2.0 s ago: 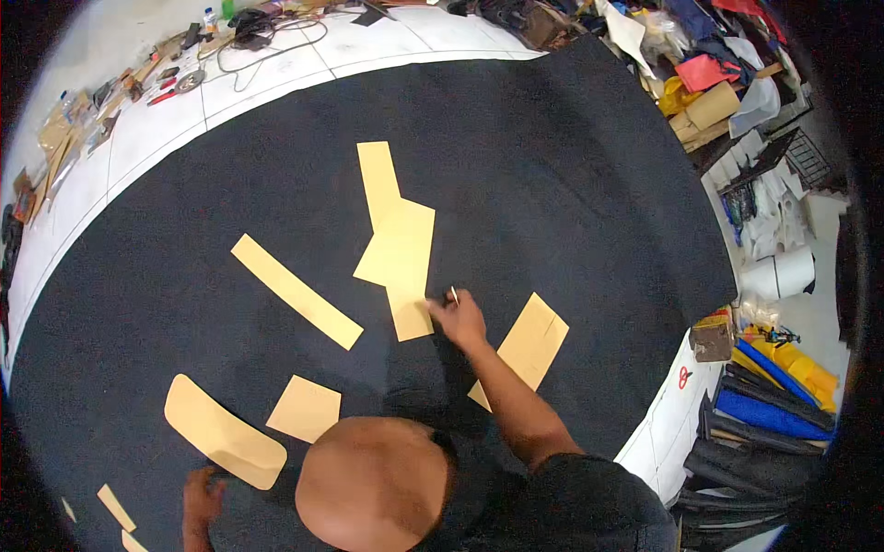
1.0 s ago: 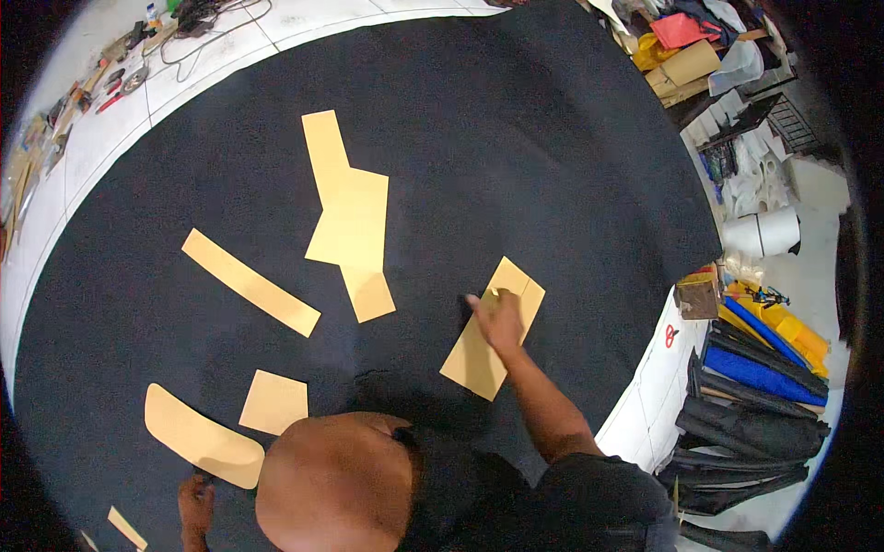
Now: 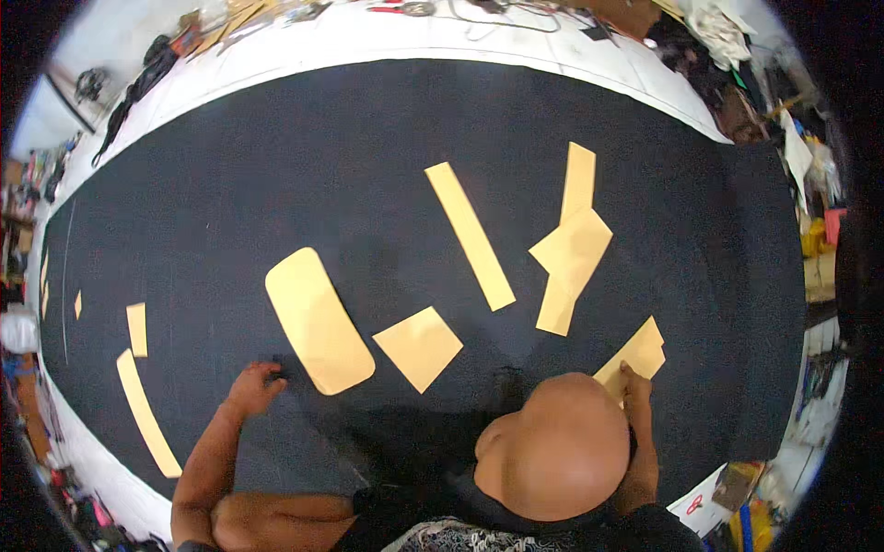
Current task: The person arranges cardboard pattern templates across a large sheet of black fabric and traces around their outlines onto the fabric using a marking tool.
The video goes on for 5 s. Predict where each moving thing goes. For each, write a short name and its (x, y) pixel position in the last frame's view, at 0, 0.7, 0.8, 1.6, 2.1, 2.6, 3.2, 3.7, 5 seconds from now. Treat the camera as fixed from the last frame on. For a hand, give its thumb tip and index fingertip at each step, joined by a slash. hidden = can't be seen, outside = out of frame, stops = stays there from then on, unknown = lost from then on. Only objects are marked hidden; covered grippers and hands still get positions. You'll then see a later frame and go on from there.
wide rectangular cardboard template: (626, 364) (372, 303) (365, 302) (353, 297) (350, 298) (513, 282) (629, 366) (649, 384) (649, 384)
long cardboard strip template: (471, 236) (471, 236) (471, 236) (471, 236) (471, 236) (471, 236) (471, 236) (471, 236) (518, 231)
trapezoid cardboard template: (573, 250) (573, 250) (573, 250) (573, 250) (573, 250) (573, 250) (573, 250) (573, 250) (608, 254)
left hand: (282, 384)/(275, 370) (302, 389)/(295, 369) (300, 397)/(295, 378) (294, 399)/(288, 381) (292, 403)/(286, 386) (274, 386)/(271, 376) (270, 372)/(263, 359) (291, 368)/(284, 345) (272, 372)/(266, 350)
right hand: (625, 362)/(624, 364) (397, 288)/(402, 284) (389, 286)/(396, 282) (380, 279)/(391, 272) (375, 280)/(387, 274) (526, 286)/(525, 280) (597, 381)/(614, 375) (595, 360)/(608, 348) (531, 291)/(554, 271)

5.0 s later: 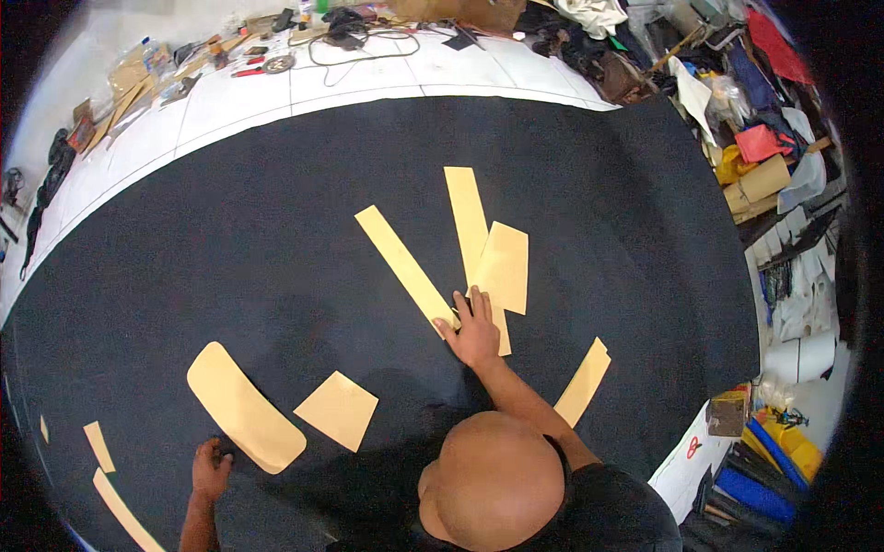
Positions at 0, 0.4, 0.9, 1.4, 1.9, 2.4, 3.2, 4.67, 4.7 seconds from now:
rounded rectangular cardboard template: (245, 410) (245, 410) (245, 410) (245, 410) (245, 410) (249, 403) (246, 409) (178, 365) (177, 363)
long cardboard strip template: (406, 270) (424, 260) (452, 240) stops
trapezoid cardboard template: (338, 410) (338, 410) (338, 410) (334, 415) (410, 305) stops
trapezoid cardboard template: (501, 268) (523, 256) stops
left hand: (229, 460)/(217, 441) (231, 459)/(218, 440) (229, 455)/(217, 440) (239, 455)/(225, 439) (245, 456)/(230, 437) (259, 444)/(243, 430) (244, 431)/(228, 430) (183, 386)/(180, 393) (183, 384)/(181, 391)
right hand: (441, 321)/(458, 294) (467, 304)/(476, 283) (480, 299)/(486, 281) (365, 428)/(351, 401) (429, 327)/(431, 302) (386, 415)/(406, 403) outside outside outside

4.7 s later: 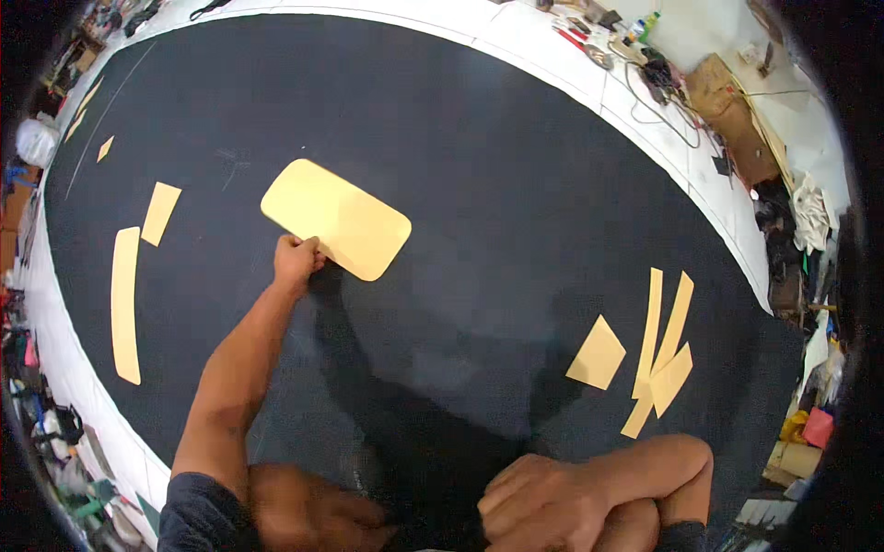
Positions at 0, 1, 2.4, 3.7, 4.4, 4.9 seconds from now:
rounded rectangular cardboard template: (336, 218) (312, 178) (349, 195) (350, 192) (345, 193) (336, 191)
left hand: (315, 237)/(305, 240) (308, 252)/(309, 226) (333, 278)/(326, 249) (341, 257)/(323, 233) (335, 260)/(316, 235) (313, 260)/(299, 234)
right hand: outside (493, 427)/(501, 409) (521, 456)/(534, 443) (529, 461)/(527, 444) (524, 457)/(527, 437) (507, 459)/(519, 443)

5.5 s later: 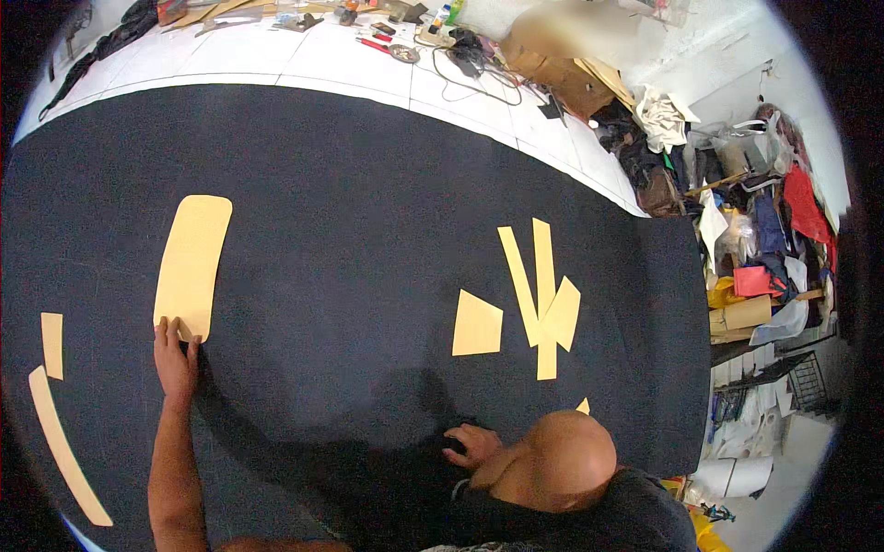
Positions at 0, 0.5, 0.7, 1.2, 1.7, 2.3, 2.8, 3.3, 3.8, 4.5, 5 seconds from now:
rounded rectangular cardboard template: (192, 269) (187, 269) (198, 268) (207, 275) (313, 334) stops
long cardboard strip template: (521, 286) (521, 286) (521, 286) (521, 286) (523, 279) (513, 284) (519, 290) (412, 338) (387, 405) (315, 377) (310, 367)
left hand: (191, 340)/(173, 319) (188, 341)/(168, 321) (203, 338)/(182, 319) (210, 349)/(190, 329) (316, 429)/(304, 418) (251, 407)/(260, 407) (245, 407)/(254, 402) (255, 402)/(262, 392) (380, 419)/(347, 386) (314, 392)/(317, 375) (301, 382)/(307, 360)
right hand: (445, 452)/(448, 434) (444, 451)/(444, 433) (450, 451)/(453, 434) (464, 379)/(471, 377) (522, 332)/(527, 318) (510, 326)/(528, 322) (516, 320)/(522, 319) (425, 380)/(418, 372) (398, 432)/(398, 422) (429, 429)/(437, 420) (434, 423)/(439, 419)

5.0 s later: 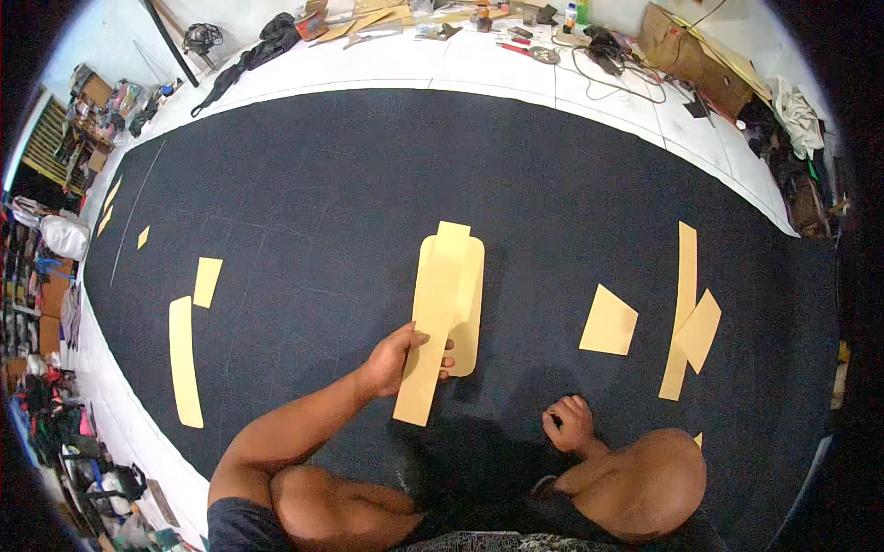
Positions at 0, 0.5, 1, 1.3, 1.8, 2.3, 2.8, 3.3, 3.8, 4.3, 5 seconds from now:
long cardboard strip template: (434, 320) (402, 298) (328, 270) (325, 255) (335, 231) (331, 230) (327, 232) (326, 227) (322, 227) (319, 221) (397, 166)
left hand: (426, 337)/(439, 324) (395, 320)/(412, 312) (325, 288)/(315, 274) (300, 270)/(293, 257) (324, 281)/(318, 268) (316, 277)/(311, 264) (313, 289)/(309, 284) (324, 286)/(320, 276) (329, 286)/(320, 278) (351, 295)/(337, 285) (358, 298)/(344, 291)
right hand: (546, 416)/(551, 414) (549, 417)/(552, 415) (555, 416)/(560, 412) (552, 422)/(561, 417) (560, 420)/(563, 408) (554, 416)/(563, 411) (559, 418)/(571, 414) (556, 417)/(564, 408) (555, 398)/(568, 393) (331, 275)/(325, 258) (400, 207)/(408, 184)

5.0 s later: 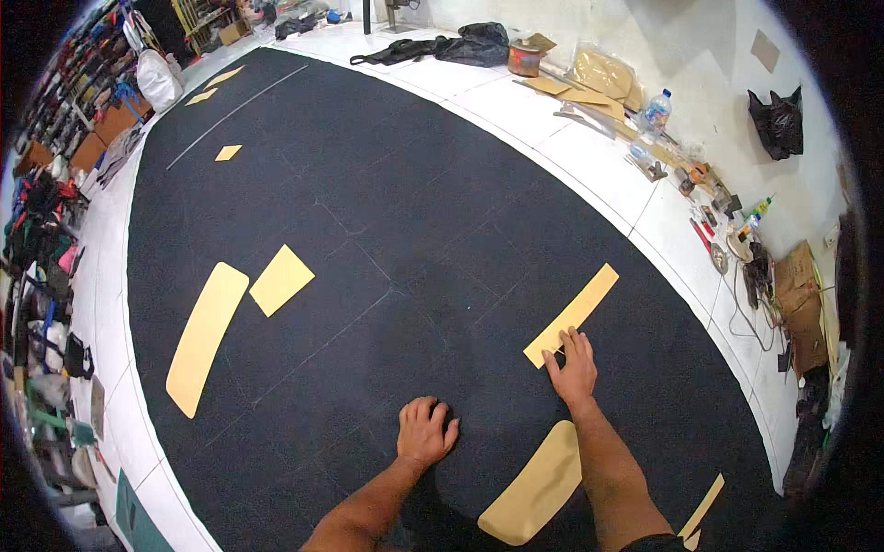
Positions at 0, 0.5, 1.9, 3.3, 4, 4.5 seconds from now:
rounded rectangular cardboard template: (536, 484) (536, 484) (536, 484) (536, 484) (533, 472) (532, 465)
long cardboard strip template: (573, 316) (503, 352) (479, 347) (702, 499) (712, 546) (678, 544)
left hand: (456, 422)/(445, 407) (462, 418)/(450, 394) (447, 410)/(433, 389) outside (513, 488)/(498, 455) (508, 476)/(498, 453)
right hand: (547, 354)/(565, 333) (485, 411)/(496, 381) outside outside outside outside

